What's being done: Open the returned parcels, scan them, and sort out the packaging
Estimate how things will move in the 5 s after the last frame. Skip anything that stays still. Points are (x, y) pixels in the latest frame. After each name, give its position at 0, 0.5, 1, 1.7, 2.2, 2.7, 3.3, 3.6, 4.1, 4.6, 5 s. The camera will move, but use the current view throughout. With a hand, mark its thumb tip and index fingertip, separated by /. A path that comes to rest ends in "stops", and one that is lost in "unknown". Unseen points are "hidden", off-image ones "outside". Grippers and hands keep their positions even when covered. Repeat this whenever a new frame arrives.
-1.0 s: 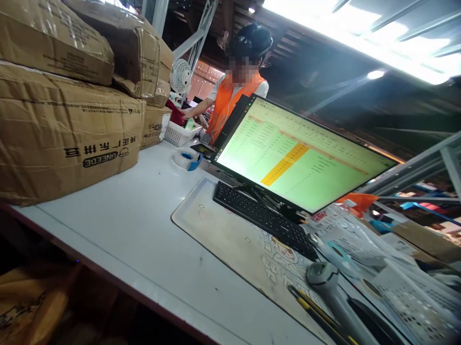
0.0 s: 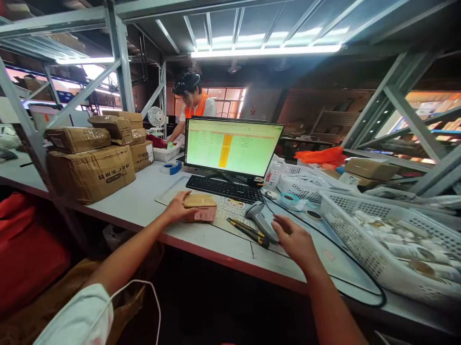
small brown cardboard parcel: (200, 207) (205, 206) (206, 205) (206, 205) (206, 206) (206, 205) (207, 207) (207, 206) (206, 203) (198, 196) (206, 205)
grey barcode scanner: (261, 220) (259, 219) (249, 207) (225, 223) (260, 209) hidden hidden hidden (261, 208) stops
yellow and black utility knife: (249, 232) (249, 232) (249, 232) (249, 232) (249, 232) (249, 232) (249, 232) (249, 232) (250, 234) (227, 205) (235, 214)
left hand: (196, 210)/(190, 192) (202, 214)/(194, 195) (203, 214)/(194, 197) (203, 214)/(195, 197) (203, 214)/(194, 197) (203, 214)/(194, 197) (204, 214)/(194, 197) (204, 213)/(195, 196) (203, 211)/(191, 193) (194, 208)/(187, 188) (203, 217)/(193, 194)
right hand: (269, 224)/(268, 217) (256, 221)/(263, 221) (247, 217)/(250, 219) (232, 237)/(232, 231) (258, 215)/(265, 216) (246, 199)/(246, 193) (237, 194)/(237, 189) (236, 197)/(239, 193) (235, 228)/(236, 220) (219, 194)/(217, 196) (222, 201)/(224, 205)

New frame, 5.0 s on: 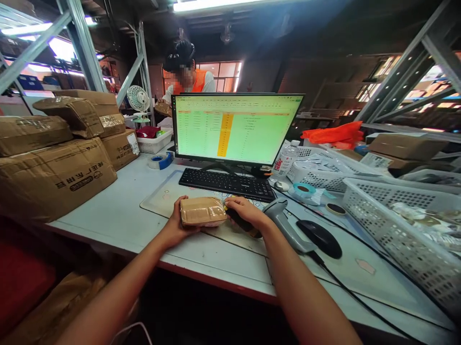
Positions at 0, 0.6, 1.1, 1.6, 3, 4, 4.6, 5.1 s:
small brown cardboard parcel: (202, 211) (199, 212) (197, 210) (195, 210) (182, 205) (175, 205) (185, 207) (187, 213)
yellow and black utility knife: (241, 220) (241, 219) (230, 204) (226, 207) (211, 206) (201, 212) (218, 205) (215, 218)
left hand: (199, 228)/(185, 197) (197, 227)/(183, 200) (196, 225)/(181, 198) (194, 222)/(180, 200) (179, 217)/(187, 201) (176, 216)/(185, 200) (182, 219)/(170, 193) (186, 229)/(176, 199)
right hand: (224, 205)/(226, 209) (223, 206)/(227, 212) (221, 207)/(217, 199) (219, 211)/(213, 201) (207, 213)/(202, 197) (204, 219)/(196, 204) (213, 205)/(204, 196) (211, 214)/(195, 208)

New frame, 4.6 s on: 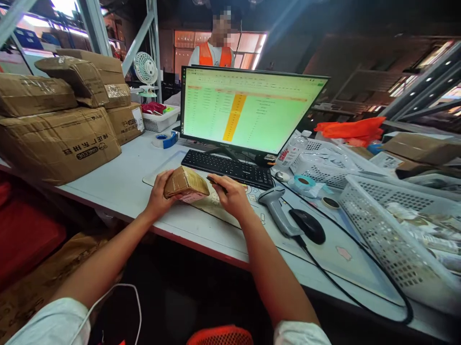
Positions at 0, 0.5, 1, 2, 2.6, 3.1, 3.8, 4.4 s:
small brown cardboard parcel: (187, 184) (188, 190) (189, 192) (187, 186) (175, 192) (173, 193) (169, 194) (175, 189)
yellow and black utility knife: (218, 186) (214, 196) (214, 197) (241, 191) (238, 201) stops
left hand: (183, 195)/(173, 170) (186, 204)/(179, 175) (185, 202)/(180, 176) (181, 192)/(176, 171) (171, 192)/(173, 175) (170, 199)/(172, 191) (169, 201)/(168, 195) (170, 198)/(172, 192)
right hand: (214, 186)/(206, 176) (210, 193)/(196, 186) (211, 195)/(196, 189) (219, 190)/(209, 187) (208, 198)/(208, 191) (183, 181)/(179, 173) (170, 190)/(168, 178) (177, 166)/(185, 177)

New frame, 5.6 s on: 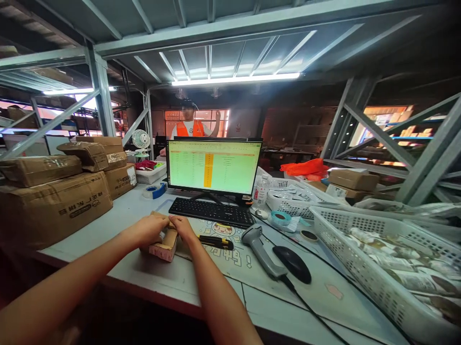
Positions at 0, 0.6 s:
left hand: (158, 236)/(168, 228) (148, 222)/(150, 214)

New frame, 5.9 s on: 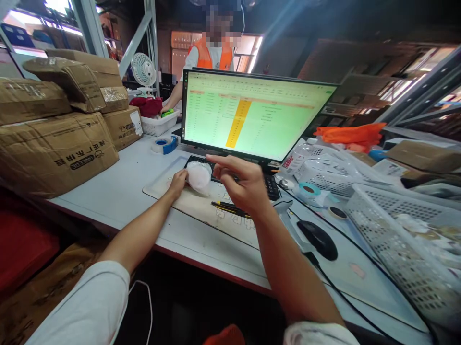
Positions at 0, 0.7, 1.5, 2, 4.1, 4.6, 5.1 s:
round white container: (198, 176) (202, 187) (208, 182) (207, 187) (224, 200) (208, 185) (203, 185)
translucent plastic wrapping bag: (199, 177) (204, 189) (210, 183) (210, 187) (235, 203) (352, 244) outside
left hand: (188, 169)/(187, 175) (200, 176)/(200, 175) (204, 186)/(207, 183) (203, 191)/(204, 187) (223, 207)/(227, 203) (205, 184)/(204, 185) (202, 187)/(201, 182)
right hand: (222, 175)/(204, 162) (210, 194)/(212, 188) (216, 190)/(220, 187) (217, 191)/(220, 189) (262, 202)/(265, 209) unknown

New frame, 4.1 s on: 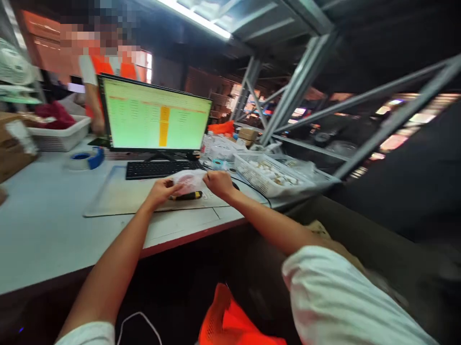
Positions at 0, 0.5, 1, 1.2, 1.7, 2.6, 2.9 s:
grey barcode scanner: (218, 186) (218, 186) (218, 186) (218, 186) (205, 180) (213, 180) hidden
round white container: (184, 183) (165, 180) (159, 183) (159, 184) stops
translucent plastic wrapping bag: (193, 180) (245, 175) (299, 169) (299, 169) hidden hidden hidden
left hand: (187, 187)/(185, 186) (163, 180)/(161, 182) (159, 184)/(156, 181) (159, 187)/(155, 182) (161, 188)/(155, 182) stops

